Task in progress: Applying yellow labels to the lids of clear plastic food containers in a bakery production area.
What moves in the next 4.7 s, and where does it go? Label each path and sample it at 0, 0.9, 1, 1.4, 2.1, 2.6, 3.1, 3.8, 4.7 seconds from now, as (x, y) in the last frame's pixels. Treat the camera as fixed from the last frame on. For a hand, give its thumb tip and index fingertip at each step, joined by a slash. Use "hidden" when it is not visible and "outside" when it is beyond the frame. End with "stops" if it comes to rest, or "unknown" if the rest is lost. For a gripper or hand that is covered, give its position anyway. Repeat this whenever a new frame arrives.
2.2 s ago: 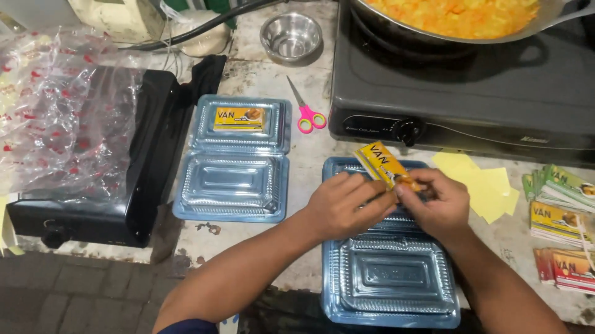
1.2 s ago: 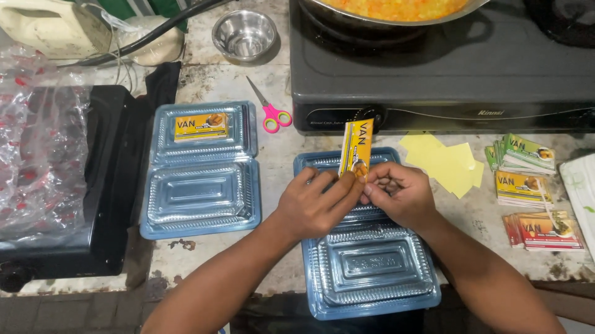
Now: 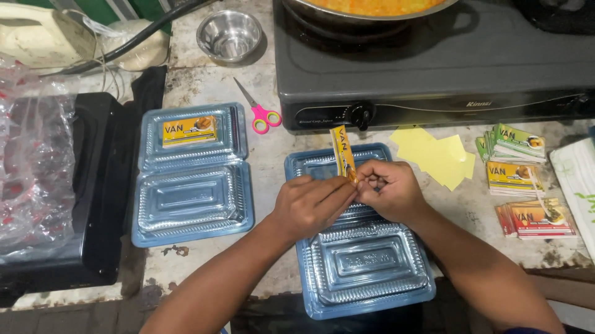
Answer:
yellow VAN label: (344, 154) (362, 149) (362, 150) (362, 155) (304, 161) (339, 179) (370, 154) (354, 166) (348, 175)
left hand: (357, 190)/(359, 187) (348, 183)/(353, 180) (347, 184)/(350, 182) (344, 183)/(345, 189) (298, 163)/(297, 164) (329, 186)/(331, 186) (331, 168)/(321, 157) (332, 170)/(329, 168) (324, 184)/(317, 160)
right hand: (352, 185)/(351, 187) (351, 182)/(351, 181) (348, 182)/(350, 182) (345, 185)/(349, 188) (493, 138)/(493, 153) (344, 213)/(355, 178) (380, 154)/(382, 147) (372, 173)/(377, 155) (368, 184)/(377, 159)

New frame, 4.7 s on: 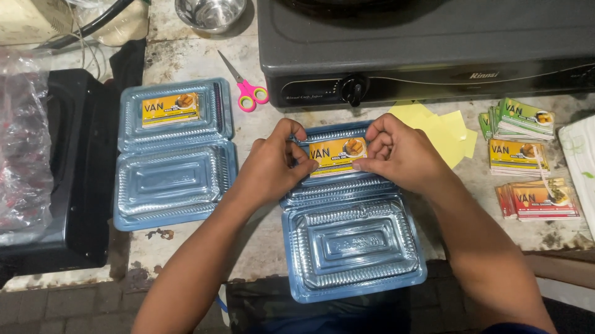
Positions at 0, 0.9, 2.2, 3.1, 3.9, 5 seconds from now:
left hand: (311, 167)/(303, 141) (310, 171)/(306, 145) (314, 176)/(307, 147) (308, 140)/(293, 127) (310, 144)/(295, 132) (306, 139)/(287, 138)
right hand: (359, 166)/(369, 139) (358, 168)/(369, 140) (368, 162)/(358, 140) (361, 137)/(364, 118) (364, 131)/(377, 120) (370, 135)/(381, 121)

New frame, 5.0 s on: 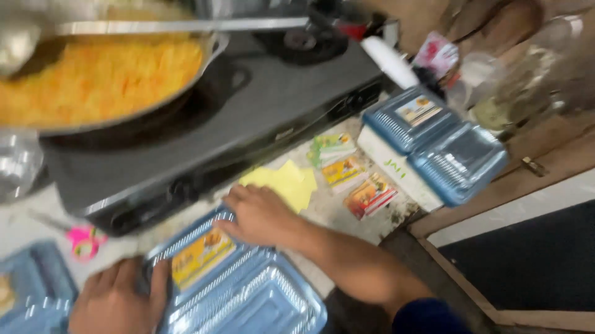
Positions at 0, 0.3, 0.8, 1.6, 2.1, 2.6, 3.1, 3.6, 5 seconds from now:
yellow VAN label: (202, 257) (202, 257) (202, 257) (202, 257) (202, 257) (202, 257) (202, 257) (191, 265) (195, 299)
clear plastic clamshell container: (228, 289) (228, 289) (228, 289) (228, 289) (228, 289) (228, 289) (228, 289) (228, 302) (207, 324)
left hand: (159, 259)/(139, 268) (158, 264)/(137, 264) (158, 270)/(131, 258) (128, 278)/(128, 262) (123, 283)/(131, 264) (118, 278)/(116, 269) (118, 271)/(107, 268) (108, 264)/(100, 256) (113, 313)/(129, 302)
right hand: (216, 223)/(226, 203) (215, 226)/(221, 202) (218, 230)/(224, 206) (216, 230)/(225, 205) (215, 231)/(224, 208) (214, 228)/(220, 206) (215, 226)/(215, 204) (174, 287)/(153, 246) (179, 311)/(150, 282)

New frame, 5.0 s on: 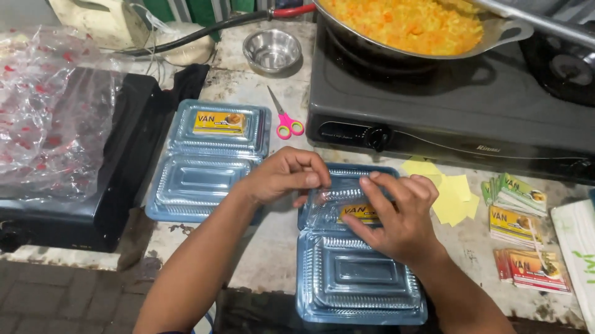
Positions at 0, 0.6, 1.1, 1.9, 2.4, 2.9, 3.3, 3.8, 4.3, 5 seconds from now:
clear plastic clamshell container: (358, 238) (356, 240) (355, 238) (349, 244) (349, 246) (349, 252) (348, 252) (352, 244) (356, 237) (354, 238)
left hand: (320, 179)/(327, 181) (323, 182)/(328, 188) (327, 190)/(328, 194) (329, 199)/(323, 200) (321, 219)/(322, 218) (320, 221)/(315, 217) (327, 208)/(320, 205) (313, 157)/(305, 158) (336, 211)/(346, 189) (333, 224)/(352, 192)
right hand: (344, 213)/(360, 178) (345, 215)/(358, 183) (344, 216)/(354, 183) (333, 222)/(341, 203) (329, 237)/(330, 224) (340, 231)/(341, 221) (341, 241)/(347, 238) (398, 252)/(403, 220) (400, 240)/(397, 237) (402, 243)/(395, 225)

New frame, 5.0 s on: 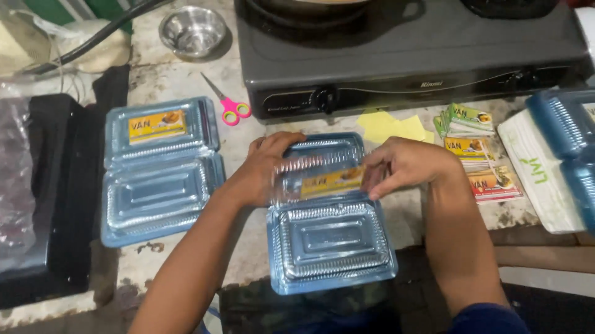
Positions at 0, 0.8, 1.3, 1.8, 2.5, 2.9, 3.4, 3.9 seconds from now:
yellow VAN label: (333, 182) (323, 171) (328, 194) (330, 186) (349, 120) (338, 128) (142, 104) (155, 138)
clear plastic clamshell container: (328, 208) (327, 205) (333, 210) (331, 215) (345, 185) (329, 195) (153, 153) (167, 170)
left hand: (303, 201)/(314, 164) (311, 202)/(308, 175) (309, 201)/(322, 168) (306, 202)/(319, 173) (313, 205)/(321, 170) (276, 181)/(255, 145) (117, 182)/(96, 170) (131, 180)/(90, 158)
right hand: (372, 200)/(362, 185) (368, 197)/(367, 188) (378, 203)/(378, 190) (378, 202)/(380, 191) (404, 183)/(404, 165) (381, 208)/(385, 167) (352, 205)/(345, 159) (458, 236)/(449, 215)

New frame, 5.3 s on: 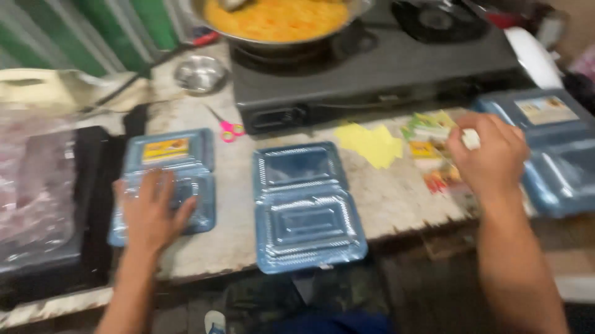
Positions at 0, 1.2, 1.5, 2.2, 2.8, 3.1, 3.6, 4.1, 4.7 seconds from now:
yellow VAN label: (468, 138) (279, 124) (273, 133) (278, 136) (283, 140) (287, 139) (289, 140) (292, 139) (293, 137)
left hand: (197, 201)/(180, 173) (286, 150)/(284, 144) (285, 150)/(286, 146) (285, 156)/(285, 152) (289, 159)/(289, 158) (289, 160)/(289, 158) (286, 158)/(286, 155) (284, 158)/(285, 155) (282, 160)/(283, 162)
right hand: (453, 136)/(456, 130) (293, 151)/(293, 141) (292, 154)/(292, 146) (290, 159)/(290, 153) (293, 164)/(292, 159) (293, 163)/(292, 159) (292, 161)/(290, 157) (290, 160)/(288, 157) (285, 163)/(286, 162)

